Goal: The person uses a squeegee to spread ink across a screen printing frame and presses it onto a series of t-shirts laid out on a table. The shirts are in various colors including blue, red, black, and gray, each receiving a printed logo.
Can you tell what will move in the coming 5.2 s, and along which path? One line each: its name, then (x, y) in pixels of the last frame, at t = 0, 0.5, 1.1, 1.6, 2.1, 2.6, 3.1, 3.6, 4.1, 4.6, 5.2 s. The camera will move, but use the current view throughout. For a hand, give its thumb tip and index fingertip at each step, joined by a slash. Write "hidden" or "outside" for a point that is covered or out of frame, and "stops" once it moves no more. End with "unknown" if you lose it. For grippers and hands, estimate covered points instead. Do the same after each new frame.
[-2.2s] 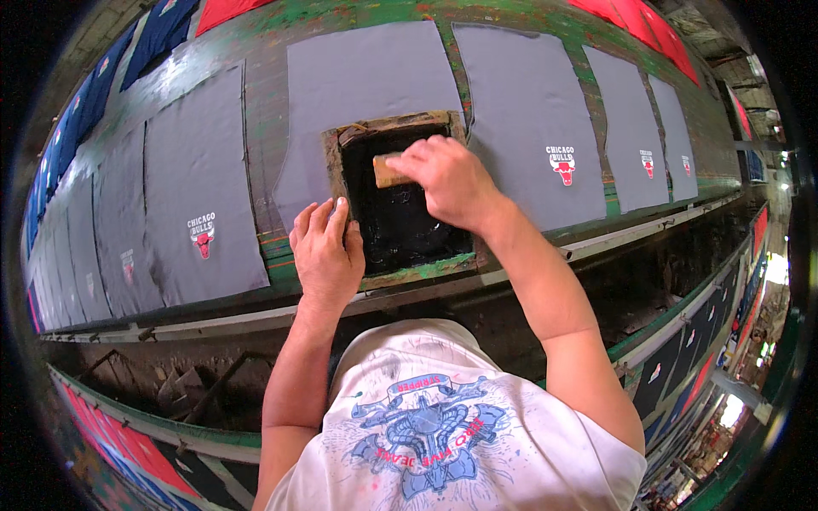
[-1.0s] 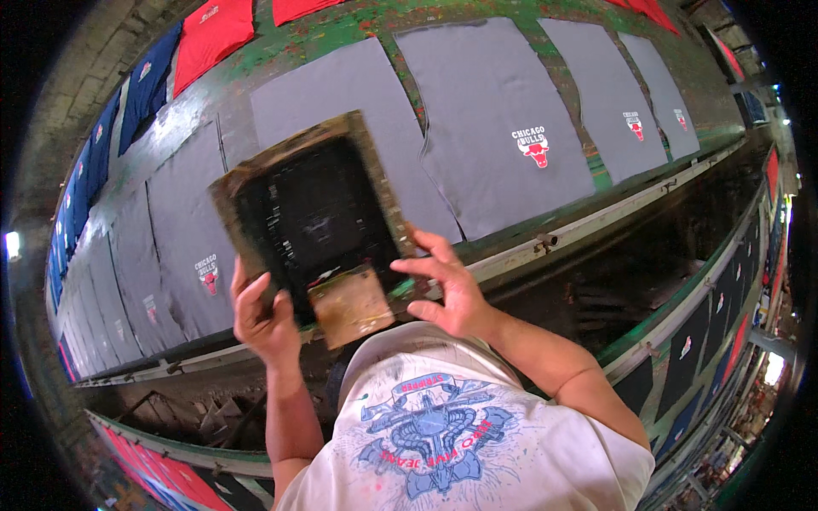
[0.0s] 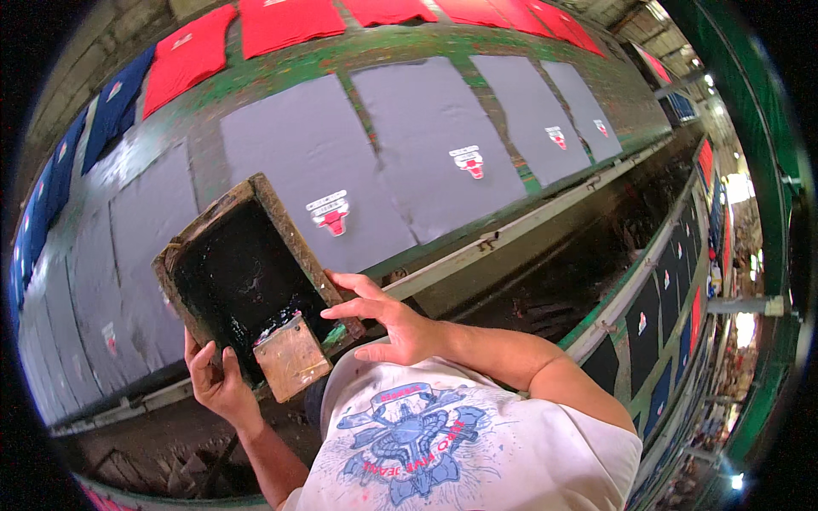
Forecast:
wooden screen printing frame: (254, 281) (429, 175) (471, 170) (470, 170) (468, 173) (469, 173) (469, 173) (469, 173) (469, 173) (469, 173) (468, 165)
small wooden squeegee: (291, 359) (445, 241) (487, 223) (483, 220) (481, 220) (480, 217) (484, 213) (475, 188) (448, 162) (483, 218) (479, 219)
left hand: (224, 351)/(214, 343) (380, 233)/(380, 212) (442, 214)/(444, 204) (437, 211)/(438, 204) (434, 211)/(435, 204) (435, 209)/(435, 201) (438, 205)/(437, 199) (433, 202)/(424, 180) (432, 200)/(424, 182) (431, 203)/(425, 181) (435, 213)/(438, 189)
right hand: (355, 361)/(324, 315) (498, 229)/(487, 196) (525, 211)/(515, 187) (523, 208)/(514, 180) (522, 205)/(513, 177) (537, 200)/(536, 179) (508, 225)/(503, 206) (497, 180)/(487, 178) (474, 161)/(459, 156) (501, 227)/(488, 216) (516, 211)/(508, 188)

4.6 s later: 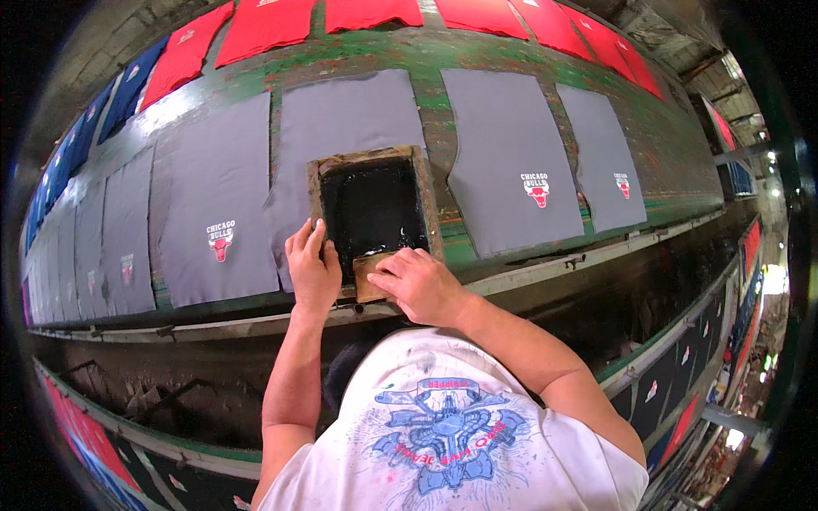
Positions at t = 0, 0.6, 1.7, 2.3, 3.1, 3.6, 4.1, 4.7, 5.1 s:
wooden screen printing frame: (376, 221) (371, 212) (535, 192) (537, 196) stops
small wooden squeegee: (383, 276) (380, 276) (537, 245) (540, 246) (548, 244) stops
left hand: (325, 246)/(321, 221) (323, 259)/(325, 235) (487, 230)/(492, 219) (490, 231)/(493, 220) (494, 231)/(497, 223) (495, 232)/(499, 223) (495, 233)/(498, 224) (497, 231)/(499, 224) (494, 232)/(495, 216)
right hand: (391, 295)/(376, 279) (420, 280)/(424, 248) (572, 240)/(568, 224) (574, 240)/(569, 225) (608, 354)/(599, 350) (595, 400)/(585, 398) (597, 400)/(588, 398) (607, 391)/(598, 389) (589, 268)/(588, 245)

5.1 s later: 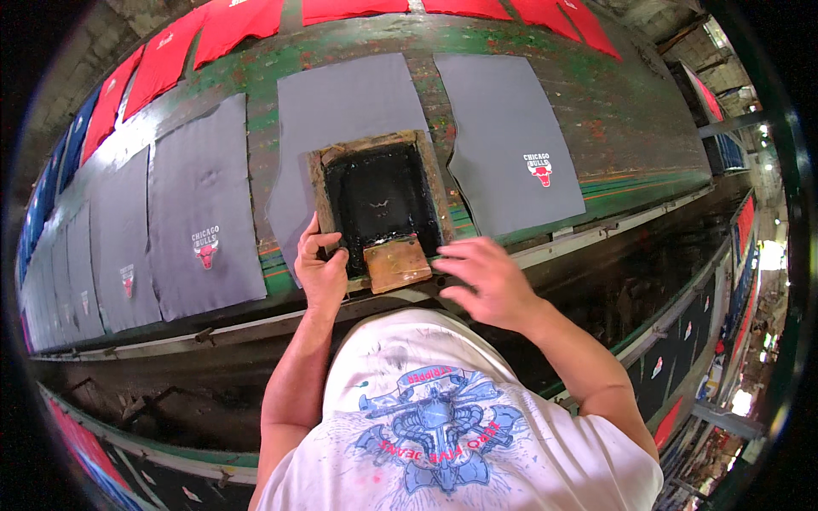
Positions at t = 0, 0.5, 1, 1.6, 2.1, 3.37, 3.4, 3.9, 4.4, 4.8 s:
wooden screen printing frame: (381, 208) (381, 208) (381, 208) (379, 206) (290, 231) (390, 221) (409, 213) (540, 170) (541, 174) (540, 177)
small wooden squeegee: (396, 263) (389, 232) (382, 224) (392, 268) (313, 322) (400, 308) (416, 300) (545, 231) stops
left hand: (340, 252)/(337, 235) (336, 240)/(326, 216) (330, 239)/(327, 218) (330, 250)/(328, 221) (236, 301)/(224, 284) (314, 297)/(307, 276) (329, 289)/(325, 267) (493, 216)/(505, 204) (495, 212)/(503, 204) (494, 211)/(498, 203)
right hand: (449, 295)/(443, 266) (413, 225)/(394, 221) (403, 232)/(377, 221) (430, 240)/(438, 204) (384, 316)/(360, 261) (469, 298)/(449, 248) (485, 287)/(467, 239) (575, 220)/(569, 192) (578, 215)/(571, 190) (578, 213)/(572, 188)

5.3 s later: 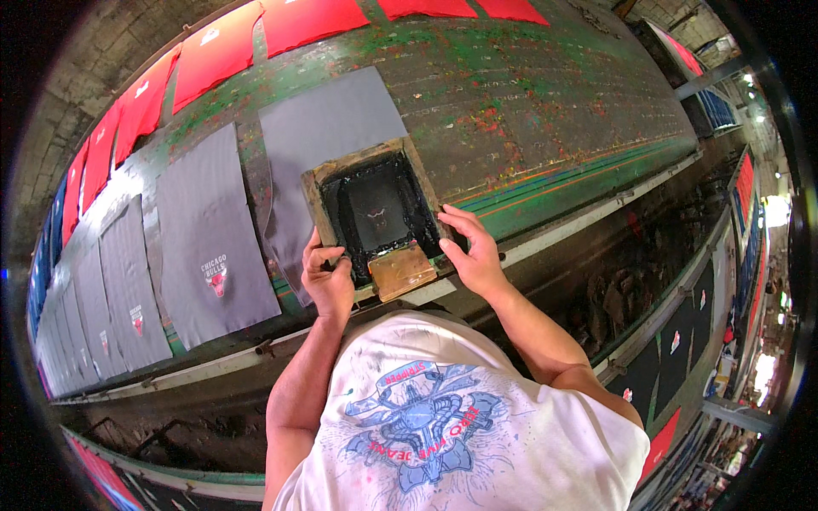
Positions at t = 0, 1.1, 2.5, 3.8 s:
wooden screen printing frame: (377, 218) (376, 221) (354, 205) (369, 263)
small wooden squeegee: (401, 271) (389, 234) (383, 273) (390, 350)
left hand: (343, 261)/(341, 254) (344, 255)/(344, 251) (311, 268)/(298, 259) (316, 326)/(297, 313)
right hand: (443, 243)/(440, 216) (404, 227)/(383, 231) (469, 237)/(466, 218) (464, 283)/(441, 237)

